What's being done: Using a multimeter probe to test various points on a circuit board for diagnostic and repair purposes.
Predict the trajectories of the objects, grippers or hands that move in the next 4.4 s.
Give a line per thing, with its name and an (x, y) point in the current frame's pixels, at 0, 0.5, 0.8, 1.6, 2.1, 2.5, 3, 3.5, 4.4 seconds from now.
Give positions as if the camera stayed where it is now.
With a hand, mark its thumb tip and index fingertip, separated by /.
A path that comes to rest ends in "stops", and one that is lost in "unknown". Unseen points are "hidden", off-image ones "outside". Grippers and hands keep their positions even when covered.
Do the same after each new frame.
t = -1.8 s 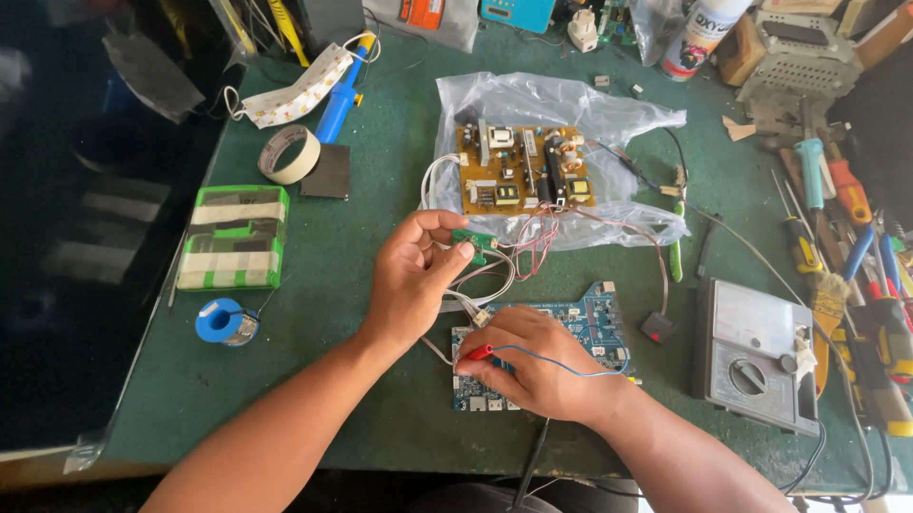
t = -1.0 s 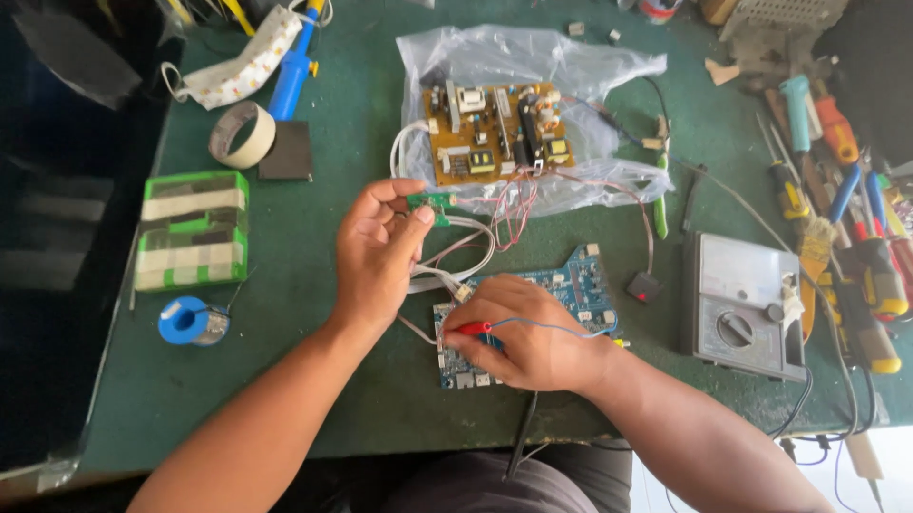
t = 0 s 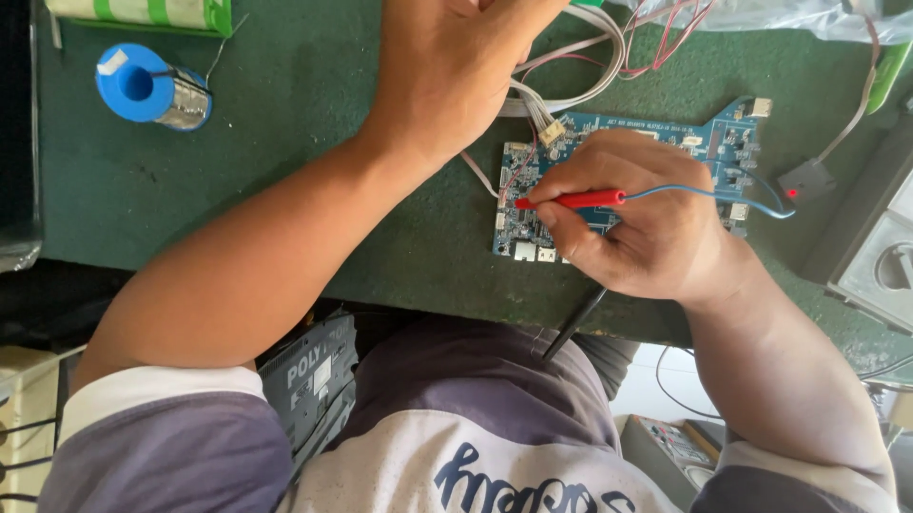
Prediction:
red multimeter probe: (575, 200) (569, 209) (565, 222) (554, 221) (556, 217) (565, 221) (564, 217) (558, 225) (564, 221)
small green circuit board: (588, 3) (591, 4) outside outside outside outside outside outside outside
left hand: outside/(469, 26) outside/(473, 28) outside (552, 0)/outside outside outside outside outside outside
right hand: (544, 201)/(537, 199) (539, 209)/(535, 206) (554, 228)/(535, 213) (544, 235)/(534, 208) (544, 232)/(539, 209) (551, 246)/(547, 217) (550, 250)/(542, 223) (546, 254)/(538, 225) (536, 242)/(529, 222)

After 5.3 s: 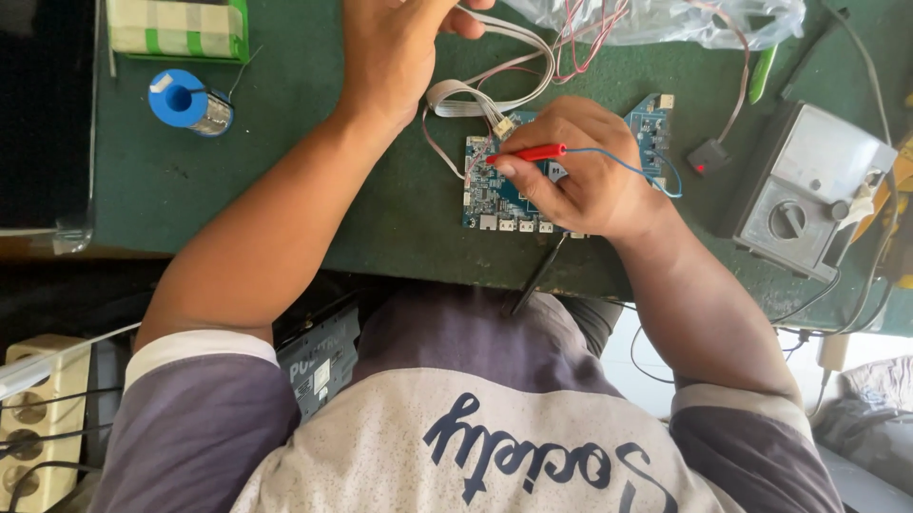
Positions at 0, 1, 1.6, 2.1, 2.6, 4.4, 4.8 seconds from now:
red multimeter probe: (529, 154) (579, 121) (578, 106) (571, 110) (542, 142) (524, 163) (537, 152)
small green circuit board: hidden outside outside (490, 9) (490, 21) hidden outside
left hand: outside outside (479, 3)/outside outside (484, 0)/(496, 23) unknown
right hand: (503, 159)/(509, 153) (554, 113)/(560, 113) (555, 101)/(556, 97) (546, 108)/(549, 103) (519, 140)/(520, 136) (503, 157)/(503, 158) (519, 150)/(511, 143)

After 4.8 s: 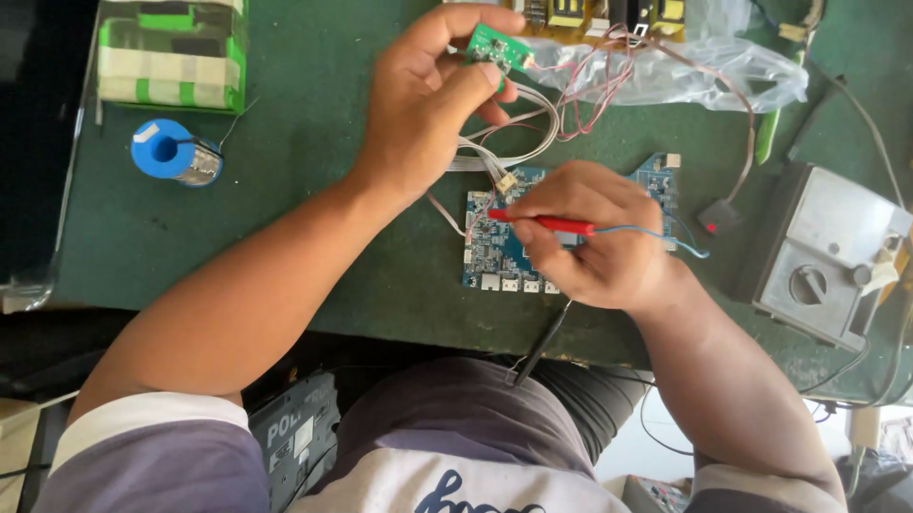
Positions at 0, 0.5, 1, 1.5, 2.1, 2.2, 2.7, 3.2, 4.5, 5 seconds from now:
red multimeter probe: (545, 222) (564, 211) (564, 219) (599, 182) (631, 144) (615, 145) (638, 142) (663, 161) (649, 168) (594, 183)
small green circuit board: (498, 50) (458, 64) (425, 73) (507, 76) (519, 96) (524, 105) hidden hidden (485, 43) hidden
left hand: (494, 72)/(514, 30) (456, 88)/(469, 42) (403, 104)/(424, 85) (518, 94)/(532, 52) (531, 113)/(556, 68) (537, 114)/(563, 66) (540, 141)/(585, 138) (565, 166)/(597, 171) (492, 60)/(498, 54) unknown
right hand: (525, 220)/(515, 211) (544, 220)/(524, 195) (539, 231)/(535, 206) (587, 195)/(581, 159) (621, 154)/(612, 106) (603, 153)/(596, 109) (635, 150)/(621, 107) (671, 161)/(648, 124) (655, 177)/(626, 140) (583, 182)/(571, 167)

